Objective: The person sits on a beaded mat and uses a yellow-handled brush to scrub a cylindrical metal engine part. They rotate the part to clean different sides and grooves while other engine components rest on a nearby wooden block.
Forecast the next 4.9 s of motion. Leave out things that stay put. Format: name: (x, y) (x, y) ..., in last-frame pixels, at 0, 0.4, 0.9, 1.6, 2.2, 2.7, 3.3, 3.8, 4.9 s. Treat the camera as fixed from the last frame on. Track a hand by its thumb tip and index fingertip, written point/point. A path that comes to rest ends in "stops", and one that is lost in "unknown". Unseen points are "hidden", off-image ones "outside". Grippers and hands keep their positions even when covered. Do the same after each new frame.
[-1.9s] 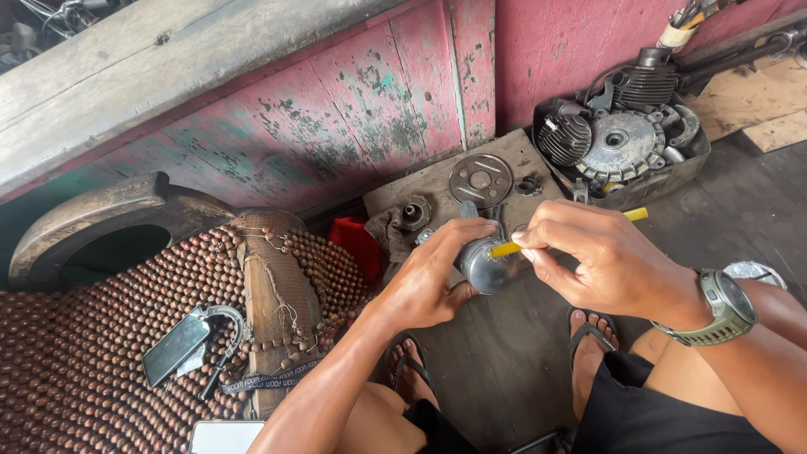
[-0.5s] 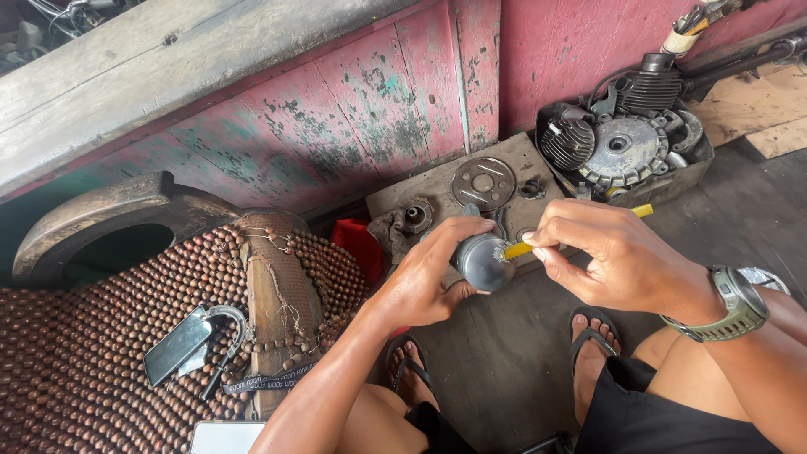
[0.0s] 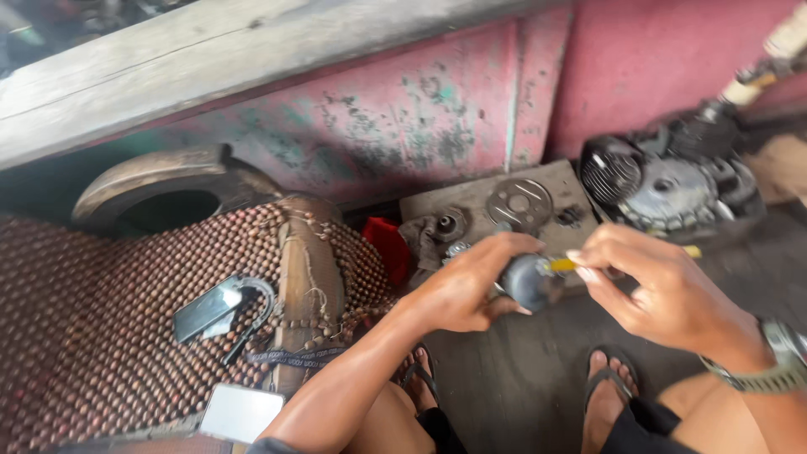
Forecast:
left hand: (529, 307)/(536, 249) (517, 302)/(527, 241) (524, 306)/(535, 246) (529, 306)/(536, 243) (530, 307)/(537, 245) (531, 297)/(535, 237) (525, 293)/(531, 235) (531, 309)/(541, 247) (511, 298)/(541, 245)

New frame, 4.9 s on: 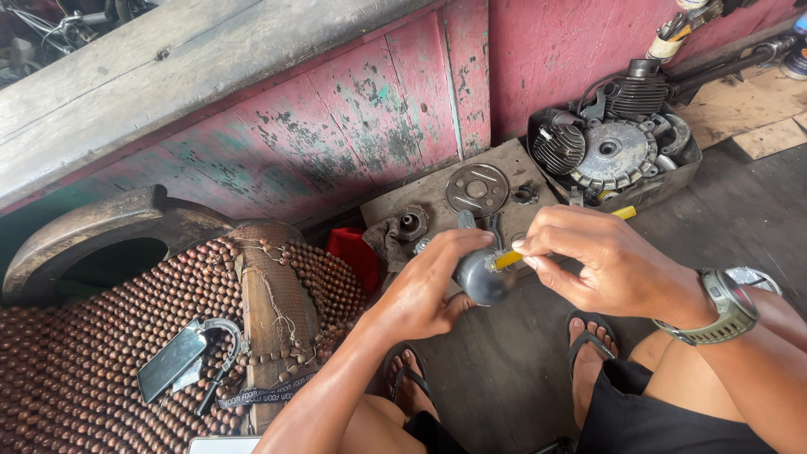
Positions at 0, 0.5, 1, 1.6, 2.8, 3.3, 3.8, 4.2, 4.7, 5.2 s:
yellow-handled brush: (564, 237) (571, 242) (562, 251) (562, 247) (560, 260) (557, 269) (566, 252) (566, 251) (569, 250) (564, 265)
left hand: (471, 296)/(488, 241) (476, 285)/(479, 232) (494, 287)/(482, 228) (499, 311)/(474, 246) (506, 297)/(490, 241) (498, 288)/(487, 234) (510, 304)/(490, 240) (504, 293)/(490, 233) (511, 313)/(495, 249) (493, 312)/(497, 233)
right hand: (528, 256)/(523, 257) (532, 254)/(537, 256) (522, 261)/(531, 262) (523, 255)/(524, 256) (505, 274)/(526, 281) (506, 281)/(518, 285) (510, 268)/(524, 269) (511, 268)/(527, 270) (513, 271)/(526, 272) (511, 290)/(522, 290)

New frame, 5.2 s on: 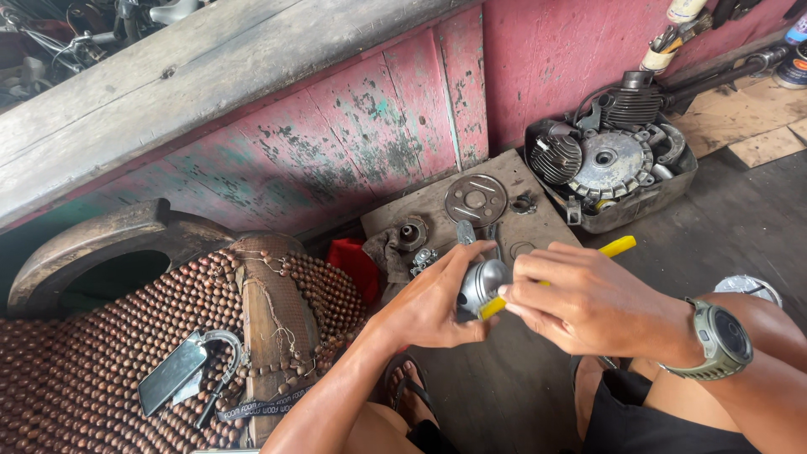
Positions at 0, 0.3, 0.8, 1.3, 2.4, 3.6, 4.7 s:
cylindrical metal piston: (483, 286) (484, 290) (479, 283) (486, 294) (485, 285) (482, 270) (478, 263)
yellow-handled brush: (557, 276) (568, 264) (561, 275) (568, 255) (563, 257) (566, 258) (569, 247)
left hand: (490, 323)/(493, 245) (498, 329)/(500, 261) (489, 315)/(490, 261) (496, 330)/(507, 262) (496, 320)/(500, 252) (493, 302)/(489, 242) (490, 296)/(481, 234)
right hand: (506, 301)/(517, 301) (513, 290)/(526, 286) (514, 301)/(531, 303) (521, 277)/(529, 279) (517, 280)/(525, 281) (519, 283)/(522, 287) (524, 277)/(533, 284)

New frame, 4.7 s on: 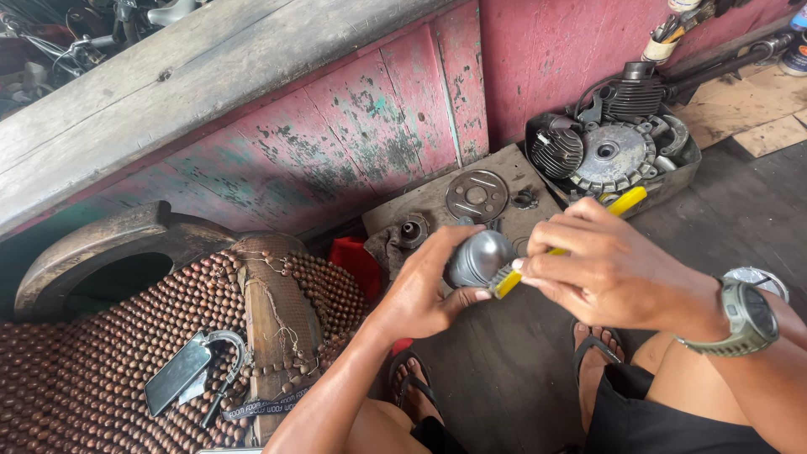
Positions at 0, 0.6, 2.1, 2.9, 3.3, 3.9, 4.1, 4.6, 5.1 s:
yellow-handled brush: (569, 242) (562, 250) (581, 233) (568, 249) (574, 237) (570, 244) (573, 240) (582, 223) (585, 199)
right hand: (524, 273)/(534, 280) (514, 284)/(519, 286) (534, 267)/(543, 271) (523, 280)/(532, 285) (531, 273)/(537, 274) (526, 282)/(535, 284) (528, 275)/(539, 275) (537, 247)/(538, 247) (576, 209)/(587, 185)

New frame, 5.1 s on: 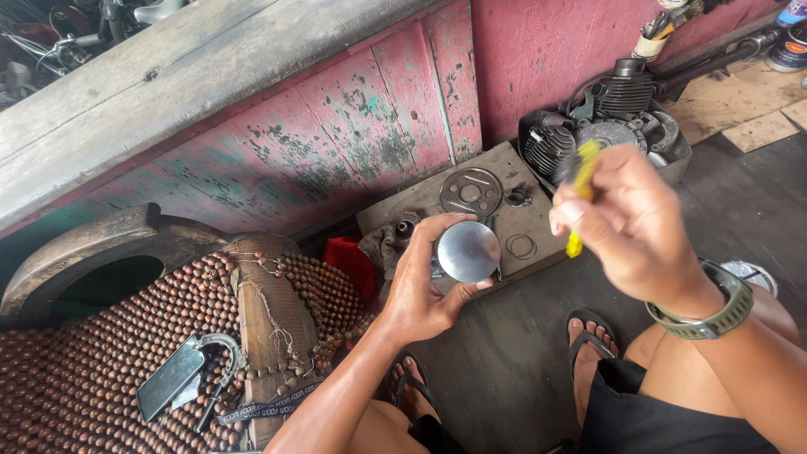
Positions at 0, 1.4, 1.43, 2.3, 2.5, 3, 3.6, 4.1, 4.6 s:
cylindrical metal piston: (468, 251) (479, 258) (478, 257) (479, 259) (482, 260) (478, 256) (476, 255) (470, 254) (470, 258)
yellow-handled brush: (580, 199) (571, 237) (572, 235) (576, 242) (567, 255) (576, 236) (570, 238) (568, 243) (573, 230)
left hand: (491, 281)/(465, 221) (472, 277)/(473, 231) (472, 277)/(473, 230) (474, 276)/(474, 231) (483, 278)/(480, 231) (487, 279)/(474, 221) (489, 283)/(472, 220) (484, 283)/(474, 224) (488, 288)/(471, 228)
right hand: (572, 209)/(582, 185) (535, 241)/(531, 236) (536, 239)/(531, 234) (529, 245)/(530, 242) (523, 263)/(513, 259) (536, 240)/(529, 237) (528, 248)/(520, 245) (527, 261)/(530, 265) (532, 243)/(524, 241)

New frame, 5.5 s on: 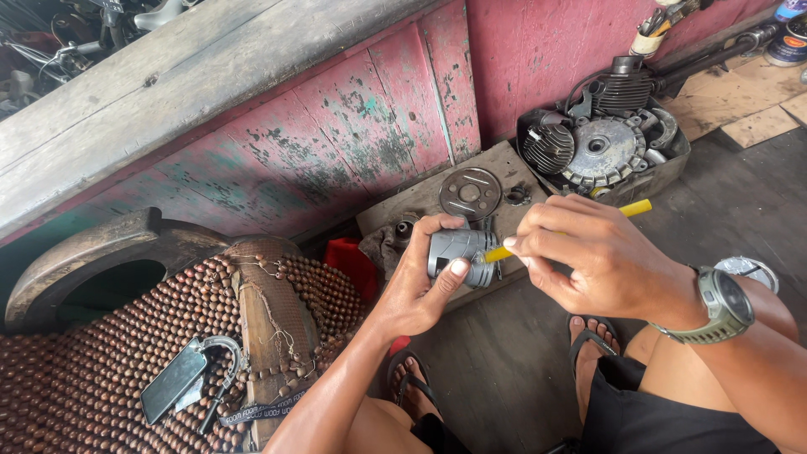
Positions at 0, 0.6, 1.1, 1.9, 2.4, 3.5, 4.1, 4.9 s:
yellow-handled brush: (566, 231) (554, 223) (546, 235) (553, 223) (557, 223) (553, 236) (563, 222) (552, 246)
left hand: (462, 263)/(457, 225) (456, 250)/(465, 238) (456, 250)/(465, 242) (464, 247)/(466, 230) (464, 246)/(462, 241) (449, 233)/(447, 231) (443, 225)/(466, 231) (439, 219)/(469, 234)
right hand: (519, 247)/(520, 252) (518, 252)/(515, 252) (513, 264)/(511, 278) (520, 257)/(512, 265) (521, 255)/(517, 266) (514, 264)/(509, 270) (518, 238)/(516, 239) (500, 263)/(505, 264)

